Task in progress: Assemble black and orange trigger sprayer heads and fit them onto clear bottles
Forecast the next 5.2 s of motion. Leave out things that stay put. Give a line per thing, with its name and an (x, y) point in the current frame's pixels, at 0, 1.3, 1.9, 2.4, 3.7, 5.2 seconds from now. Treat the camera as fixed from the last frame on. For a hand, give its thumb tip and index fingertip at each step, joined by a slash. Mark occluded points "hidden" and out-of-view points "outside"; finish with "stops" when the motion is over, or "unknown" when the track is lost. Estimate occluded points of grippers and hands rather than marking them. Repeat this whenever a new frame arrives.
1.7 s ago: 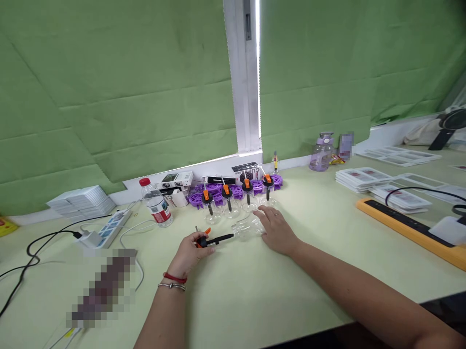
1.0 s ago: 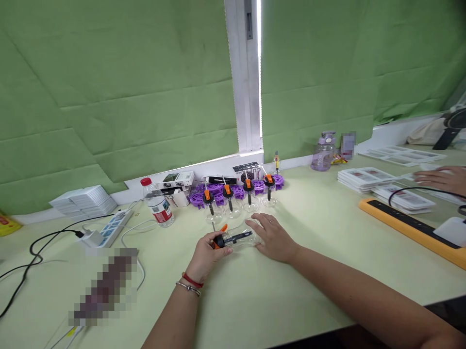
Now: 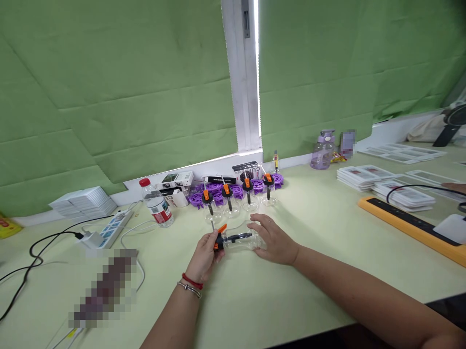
left hand: (218, 228)/(221, 236) (221, 231)/(226, 242) stops
right hand: (257, 246)/(247, 228) (257, 245)/(250, 218) (258, 236)/(251, 224) (259, 234)/(251, 218) (261, 248)/(251, 224) (258, 235)/(250, 226)

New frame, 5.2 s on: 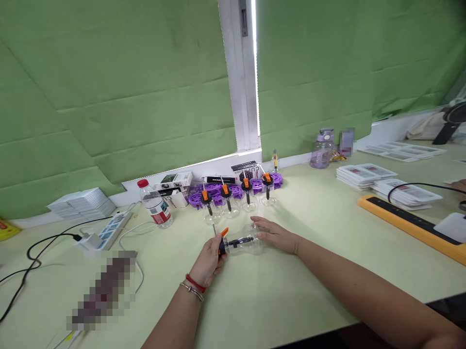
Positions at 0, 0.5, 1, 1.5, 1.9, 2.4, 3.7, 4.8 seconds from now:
right hand: (257, 235)/(250, 227) (260, 242)/(251, 217) (259, 245)/(250, 224) (258, 236)/(249, 224) (260, 250)/(250, 224) (257, 237)/(249, 229) stops

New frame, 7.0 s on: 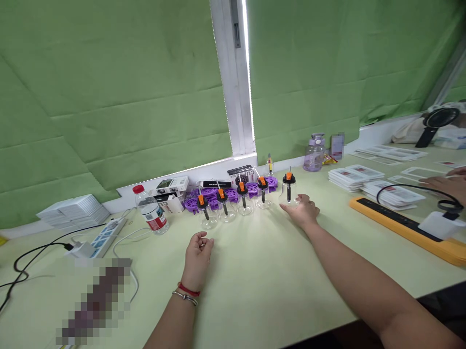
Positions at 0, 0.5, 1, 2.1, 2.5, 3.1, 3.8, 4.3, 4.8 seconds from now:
black and orange trigger sprayer head: (202, 203) (202, 203) (202, 203) (200, 202) (183, 216) (209, 238) stops
clear bottle with handle: (208, 218) (208, 218) (208, 218) (206, 217) (201, 233) (213, 268) stops
left hand: (213, 238)/(207, 235) (199, 238)/(190, 235) (204, 241)/(189, 238) (214, 207)/(202, 204) (195, 219)/(194, 218) (210, 244)/(217, 248) (210, 235)/(213, 235) stops
right hand: (283, 204)/(298, 196) (281, 207)/(294, 198) (279, 209)/(303, 197) (273, 241)/(279, 247) (268, 239)/(274, 243) (235, 218)/(240, 230) (234, 221)/(238, 229) stops

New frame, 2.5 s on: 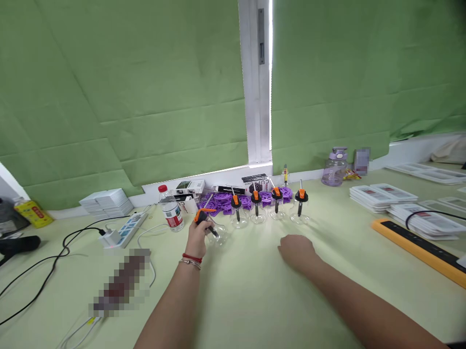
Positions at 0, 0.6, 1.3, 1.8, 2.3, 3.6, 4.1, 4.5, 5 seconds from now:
black and orange trigger sprayer head: (202, 217) (224, 240) (224, 241) (223, 242) (223, 243) (209, 231) (212, 238) stops
clear bottle with handle: (216, 235) (226, 269) (224, 269) (225, 269) (224, 270) (232, 242) stops
left hand: (210, 221)/(209, 219) (222, 246)/(229, 251) (223, 238)/(225, 237) (223, 238)/(224, 238) (224, 239)/(225, 239) (211, 232)/(212, 228) (211, 228)/(213, 240) stops
right hand: (279, 249)/(285, 254) (247, 225)/(251, 237) (247, 227)/(249, 235) (247, 228)/(249, 234) (246, 229)/(250, 236) (243, 229)/(235, 239) (240, 247)/(236, 233) (241, 238)/(239, 225) (240, 256)/(233, 232)

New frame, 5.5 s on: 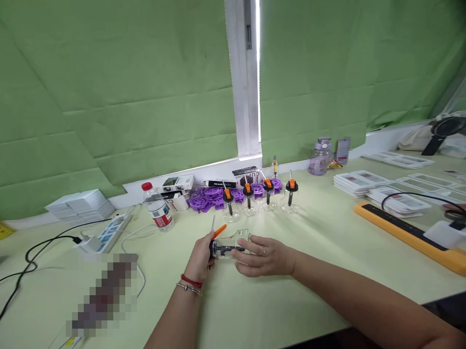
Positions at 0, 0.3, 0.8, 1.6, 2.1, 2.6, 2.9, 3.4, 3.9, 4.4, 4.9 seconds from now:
black and orange trigger sprayer head: (214, 246) (215, 239) (216, 239) (211, 237) (213, 239) (216, 230) (218, 233) (223, 235) stops
clear bottle with handle: (236, 248) (239, 241) (246, 246) (320, 218) stops
small black pump tube: hidden hidden hidden (230, 236) (232, 238) (231, 238) (230, 243) (230, 244) (230, 245) (231, 243) (235, 244)
left hand: (215, 229)/(217, 245) (222, 236)/(221, 239) (220, 236)/(219, 241) (206, 227)/(213, 240) (208, 227)/(215, 239) (221, 236)/(211, 221) (236, 251)/(217, 226) (238, 257)/(223, 225) (237, 257)/(222, 223) (239, 255)/(223, 224) (240, 246)/(223, 226)
right hand: (246, 266)/(239, 268) (252, 256)/(246, 230) (262, 260)/(250, 238) (311, 224)/(330, 213) (250, 243)/(245, 226) (238, 241)/(240, 252) (234, 247)/(240, 258) (232, 248)/(237, 260) (232, 250)/(239, 262) (235, 250)/(239, 260) (241, 242)/(232, 244)

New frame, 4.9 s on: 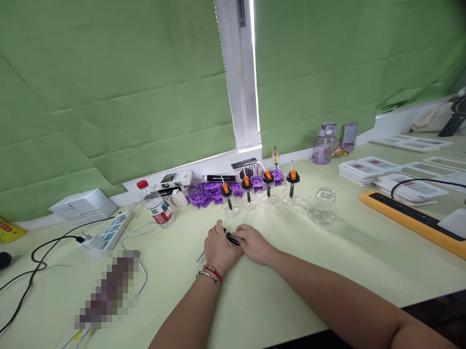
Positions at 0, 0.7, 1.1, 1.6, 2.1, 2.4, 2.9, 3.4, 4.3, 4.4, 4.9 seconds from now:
black and orange trigger sprayer head: (224, 233) (224, 232) (224, 232) (224, 231) (224, 232) (217, 229) (215, 230) (214, 230) (210, 232) (210, 231) (210, 237)
small black pump tube: (234, 239) (234, 239) (233, 238) (234, 237) (234, 238) (232, 239) (231, 239) (231, 239) (259, 227) stops
left hand: (239, 241)/(222, 221) (237, 240)/(223, 222) (237, 239)/(224, 224) (238, 240)/(224, 225) (239, 240)/(224, 225) (241, 243)/(225, 228) (241, 244)/(224, 233) (242, 245)/(223, 234) (228, 239)/(218, 230) (228, 239)/(218, 229) (261, 256)/(261, 245)
right hand: (240, 237)/(231, 239) (240, 237)/(229, 235) (241, 236)/(229, 235) (242, 236)/(230, 235) (243, 235)/(231, 233) (259, 224)/(250, 219) (266, 224)/(260, 227) (253, 233)/(243, 228) (267, 230)/(261, 229) (268, 229)/(262, 229) (264, 227)/(267, 234)

